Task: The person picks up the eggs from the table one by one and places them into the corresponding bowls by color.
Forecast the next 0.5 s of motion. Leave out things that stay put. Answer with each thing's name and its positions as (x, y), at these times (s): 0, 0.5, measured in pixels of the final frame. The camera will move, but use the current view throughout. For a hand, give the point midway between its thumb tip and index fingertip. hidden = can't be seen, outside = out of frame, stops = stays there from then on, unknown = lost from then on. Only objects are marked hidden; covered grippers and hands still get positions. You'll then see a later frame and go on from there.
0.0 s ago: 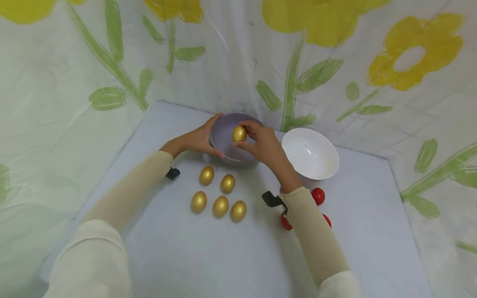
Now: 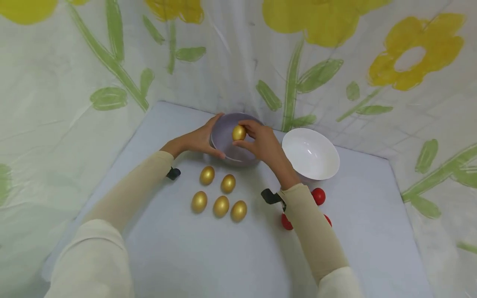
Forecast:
right hand: (233, 135) (223, 132)

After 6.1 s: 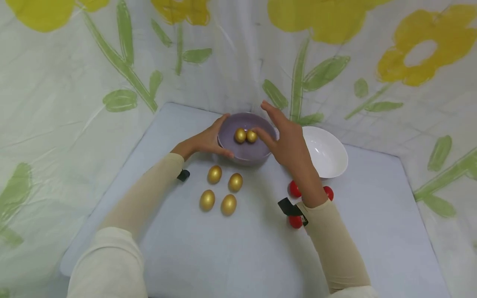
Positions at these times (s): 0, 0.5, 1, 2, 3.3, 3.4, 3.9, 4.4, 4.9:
gold egg: (229, 204) (229, 204) (229, 204) (247, 183) (260, 137) stops

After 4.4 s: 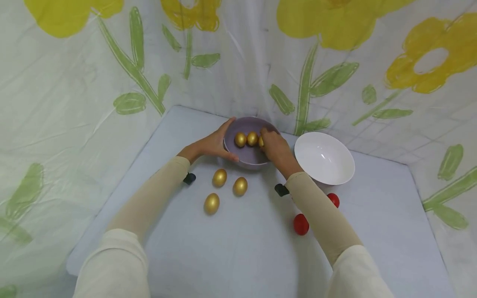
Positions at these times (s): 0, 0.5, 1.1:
right hand: (259, 143) (259, 124) (266, 126)

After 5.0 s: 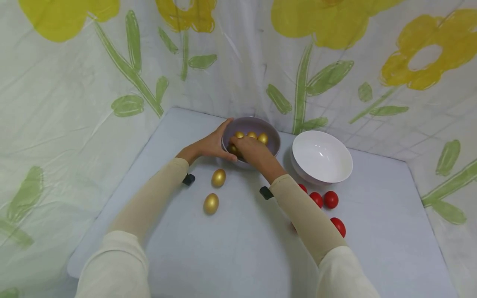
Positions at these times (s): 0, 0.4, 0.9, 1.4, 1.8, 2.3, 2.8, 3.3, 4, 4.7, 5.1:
gold egg: (211, 204) (211, 204) (211, 204) (211, 204) (211, 204) (212, 203) (225, 188) (254, 148) (249, 148) stops
right hand: (232, 148) (232, 146) (228, 123) (213, 174) (208, 201) (207, 205) (221, 189) (249, 148) (245, 149) stops

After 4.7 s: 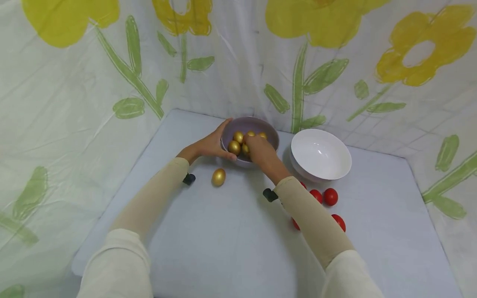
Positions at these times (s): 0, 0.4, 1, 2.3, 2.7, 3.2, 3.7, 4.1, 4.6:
gold egg: (218, 177) (218, 177) (218, 177) (218, 177) (218, 177) (218, 177) (235, 163) (261, 140) (257, 148)
right hand: (244, 149) (243, 149) (243, 148) (216, 161) (218, 175) (215, 177) (233, 164) (257, 142) (255, 147)

